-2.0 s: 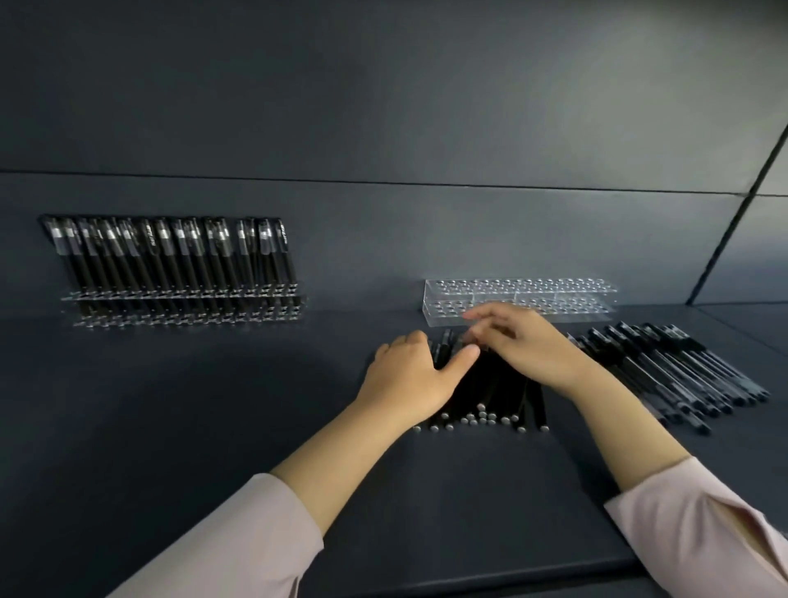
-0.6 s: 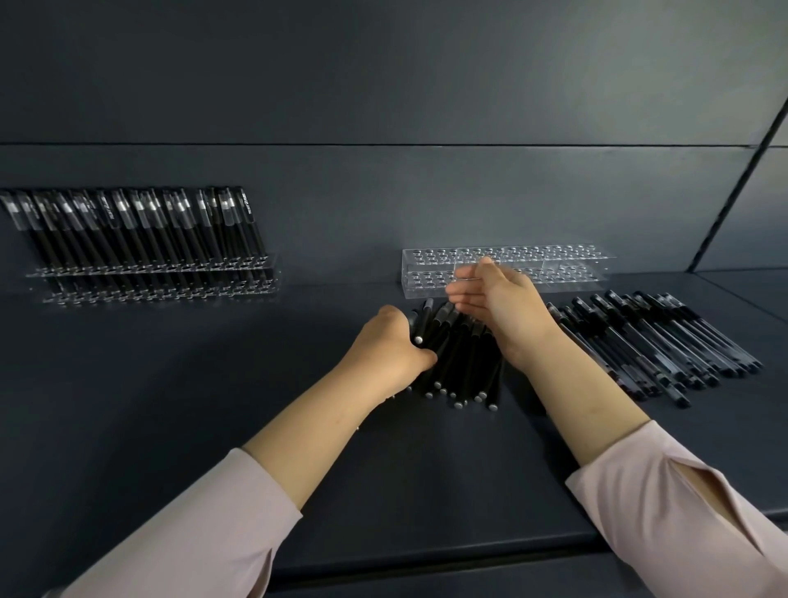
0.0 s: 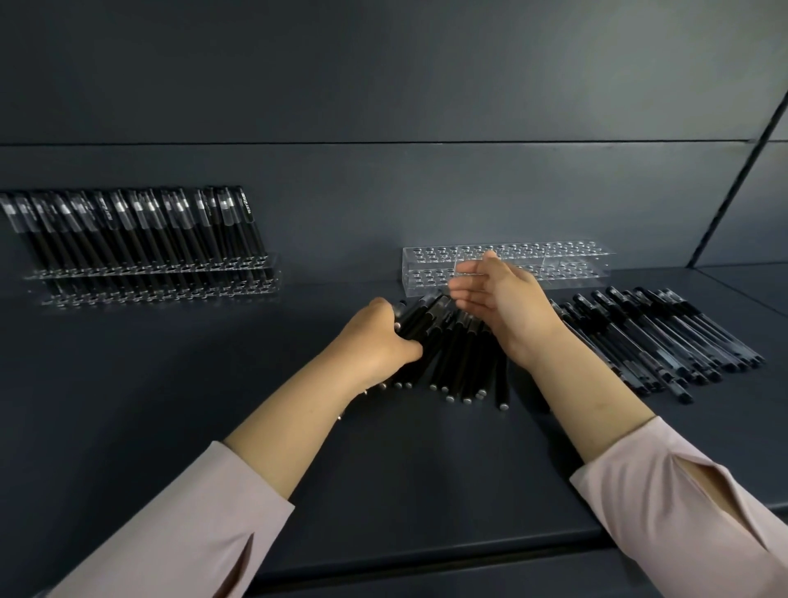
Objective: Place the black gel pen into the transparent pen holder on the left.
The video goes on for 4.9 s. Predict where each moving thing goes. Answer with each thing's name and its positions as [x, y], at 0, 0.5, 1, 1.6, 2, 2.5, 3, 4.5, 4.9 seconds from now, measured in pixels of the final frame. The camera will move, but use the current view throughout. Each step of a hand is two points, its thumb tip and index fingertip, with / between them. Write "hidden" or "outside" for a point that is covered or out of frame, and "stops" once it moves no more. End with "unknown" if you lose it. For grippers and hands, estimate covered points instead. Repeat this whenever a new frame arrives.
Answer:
bunch of black gel pens: [400, 348] [363, 350] [286, 354] [147, 354] [80, 342] [77, 302] [85, 299] [67, 298] [37, 270]
black gel pen: hidden hidden hidden [289, 326] [247, 291] [197, 204] [187, 209] hidden hidden
black gel pen: hidden hidden hidden hidden hidden hidden hidden [187, 201] [207, 218]
left hand: [420, 344]/[402, 323] [385, 342]/[393, 327] [313, 345]/[327, 334] [178, 343]/[195, 336] [120, 320]/[135, 323] [113, 281]/[128, 284] [113, 273]/[133, 273] [102, 269]/[118, 267] [73, 248]/[91, 238]
right hand: [486, 251]/[456, 268] [440, 280]/[425, 273] [367, 278]/[352, 288] [278, 330]/[285, 319] [271, 280]/[267, 273] [214, 166]/[215, 148] [197, 176]/[187, 152] [216, 189]/[222, 149] [240, 208]/[226, 164]

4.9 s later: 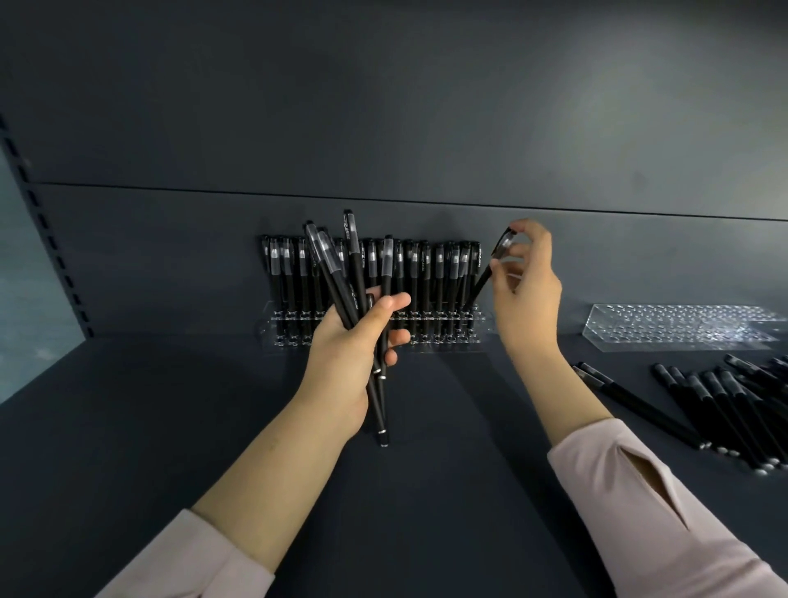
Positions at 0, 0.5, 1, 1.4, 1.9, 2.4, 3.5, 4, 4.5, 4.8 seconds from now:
bunch of black gel pens: [359, 318] [375, 313] [375, 309] [382, 306] [363, 304] [339, 301] [184, 294] [170, 295] [200, 315] [214, 322]
black gel pen: [486, 274] [471, 289] hidden hidden hidden hidden hidden hidden hidden hidden
black gel pen: [385, 302] [401, 303] [457, 272] [518, 263] [487, 282] hidden hidden hidden hidden hidden
black gel pen: hidden hidden [385, 275] [394, 275] [375, 272] [363, 266] [274, 264] hidden hidden hidden
black gel pen: hidden hidden hidden hidden hidden hidden [193, 285] [195, 279] [262, 261] [296, 254]
left hand: [390, 298]/[390, 288] [409, 306]/[414, 300] [407, 297]/[412, 290] [414, 307]/[413, 291] [395, 298]/[397, 292] [362, 294]/[367, 289] [192, 300]/[207, 309] [187, 290]/[205, 303] [215, 298]/[241, 323] [220, 314]/[231, 324]
right hand: [504, 265]/[512, 226] [472, 263]/[473, 234] [479, 237]/[494, 226] [534, 243]/[550, 223] [493, 261]/[496, 236] [424, 249]/[413, 241] [280, 227]/[279, 213] [262, 259]/[266, 229] [267, 240]/[291, 206] [311, 233]/[327, 193]

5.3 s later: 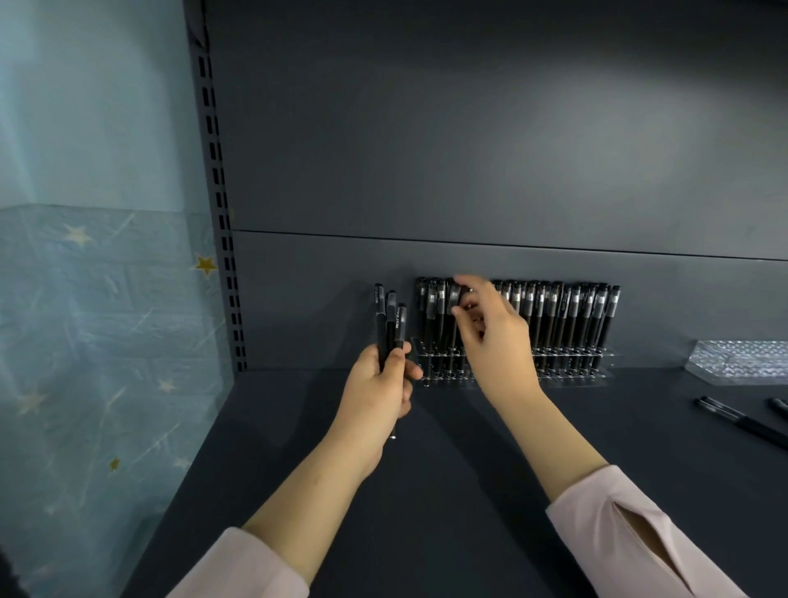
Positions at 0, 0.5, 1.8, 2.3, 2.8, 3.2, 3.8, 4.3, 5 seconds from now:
black gel pen: [399, 351] [416, 335] [470, 322] hidden hidden hidden hidden hidden hidden
black gel pen: hidden [407, 328] [401, 345] [413, 339] [476, 313] [501, 312] hidden hidden hidden
black gel pen: hidden [396, 328] [389, 341] [401, 336] [409, 340] [401, 346] [433, 325] [524, 303] [483, 330]
left hand: [398, 348]/[411, 347] [415, 341]/[426, 347] [399, 346]/[418, 358] [410, 341]/[431, 355] [416, 344]/[435, 362] [390, 360]/[404, 358] [426, 351]/[433, 337] [444, 378]/[436, 343] [444, 382]/[437, 344]
right hand: [459, 309]/[456, 273] [434, 302]/[430, 292] [473, 302]/[472, 286] [455, 297]/[457, 280] [504, 274]/[523, 265] [505, 283]/[519, 267] [467, 285]/[469, 263] [539, 275]/[555, 256] [490, 308]/[490, 275]

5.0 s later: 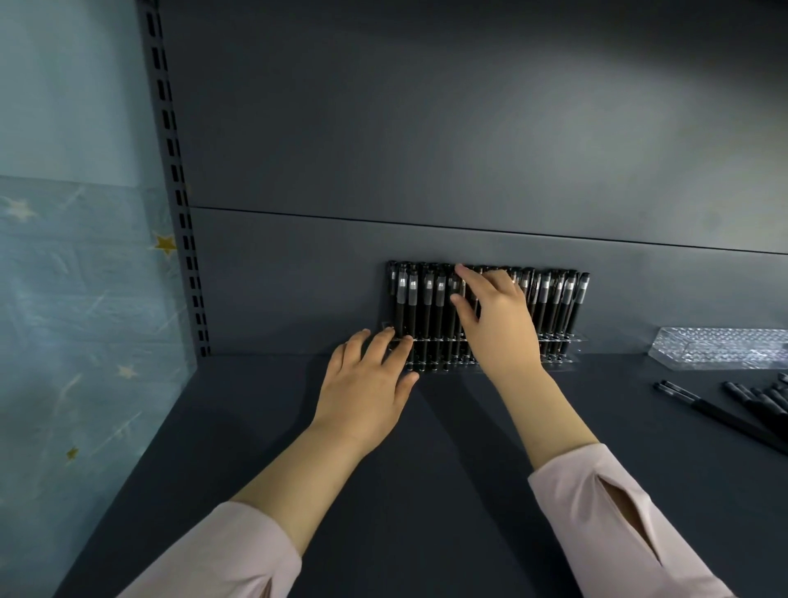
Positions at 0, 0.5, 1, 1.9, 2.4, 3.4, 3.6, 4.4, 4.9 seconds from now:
bunch of black gel pens: hidden hidden outside [743, 409] [747, 409] [706, 381] [643, 361] [429, 324] [436, 329]
black gel pen: hidden hidden hidden hidden hidden [703, 392] [648, 366] [507, 298] hidden
left hand: [413, 367]/[407, 329] [466, 346]/[462, 323] [719, 413]/[695, 385] [752, 412]/[674, 373] [744, 410]/[695, 404] [709, 386]/[717, 403] [649, 365]/[655, 380] [441, 316]/[440, 316] [454, 321]/[455, 323]
right hand: [459, 292]/[461, 260] [526, 307]/[529, 283] [740, 385]/[739, 369] [772, 363]/[747, 365] [779, 365]/[754, 366] [725, 347]/[707, 349] [656, 328]/[658, 319] [507, 269]/[522, 253] [491, 284]/[483, 262]

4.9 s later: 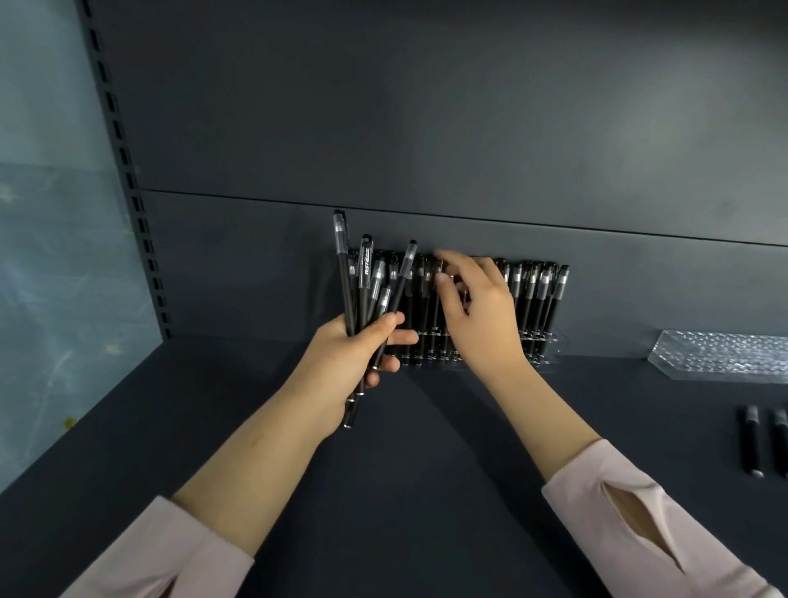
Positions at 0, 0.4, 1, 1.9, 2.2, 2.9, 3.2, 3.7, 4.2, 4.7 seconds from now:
bunch of black gel pens: [364, 318] [391, 330] [371, 325] [385, 322] [392, 327] [370, 314] [372, 317] [375, 318] [388, 315] [390, 315]
black gel pen: [395, 302] [429, 315] [490, 293] hidden hidden hidden hidden hidden hidden hidden
black gel pen: hidden hidden hidden hidden [416, 330] [493, 293] [460, 304] hidden hidden hidden
black gel pen: hidden hidden hidden hidden hidden [384, 319] [386, 322] [394, 321] [457, 296] [504, 286]
left hand: [393, 311]/[400, 314] [426, 325]/[432, 329] [397, 325]/[399, 324] [408, 319]/[422, 315] [420, 321]/[434, 323] [382, 318]/[390, 322] [383, 319]/[393, 323] [391, 319]/[406, 321] [411, 324]/[424, 323] [403, 322]/[419, 328]
right hand: [442, 274]/[437, 250] [439, 278]/[458, 250] [492, 263]/[511, 248] [452, 295]/[453, 250] [430, 283]/[428, 279] [499, 263]/[511, 252] [465, 278]/[468, 248] [464, 284]/[470, 248] [490, 259]/[503, 243] [516, 259]/[530, 242]

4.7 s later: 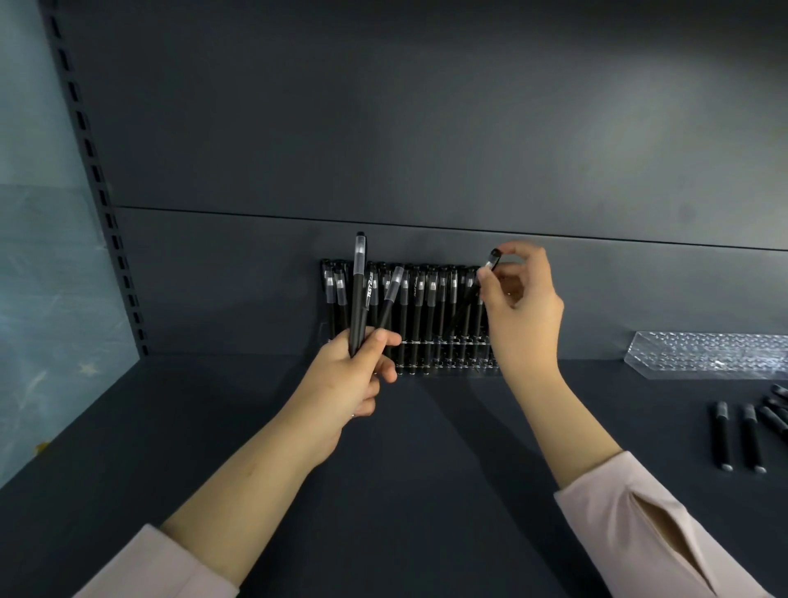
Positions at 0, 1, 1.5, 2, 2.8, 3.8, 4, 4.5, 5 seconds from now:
black gel pen: [384, 318] [404, 315] [503, 285] [468, 309] hidden hidden hidden hidden hidden
black gel pen: hidden hidden [380, 325] [376, 328] [408, 316] [493, 294] [489, 301] [476, 318] hidden
black gel pen: hidden hidden hidden hidden [375, 312] [350, 306] [353, 303] [370, 285] [457, 299]
left hand: [380, 332]/[397, 337] [395, 326]/[413, 342] [389, 322]/[397, 347] [377, 334]/[380, 349] [396, 325]/[412, 334] [347, 323]/[364, 315] [347, 317]/[367, 310] [373, 319]/[381, 308] [429, 347]/[431, 322]
right hand: [488, 267]/[499, 250] [429, 277]/[424, 270] [530, 254]/[549, 245] [473, 282]/[480, 268] [420, 281]/[417, 270] [504, 262]/[513, 250] [493, 270]/[498, 257] [481, 287]/[477, 269] [464, 268]/[467, 250]

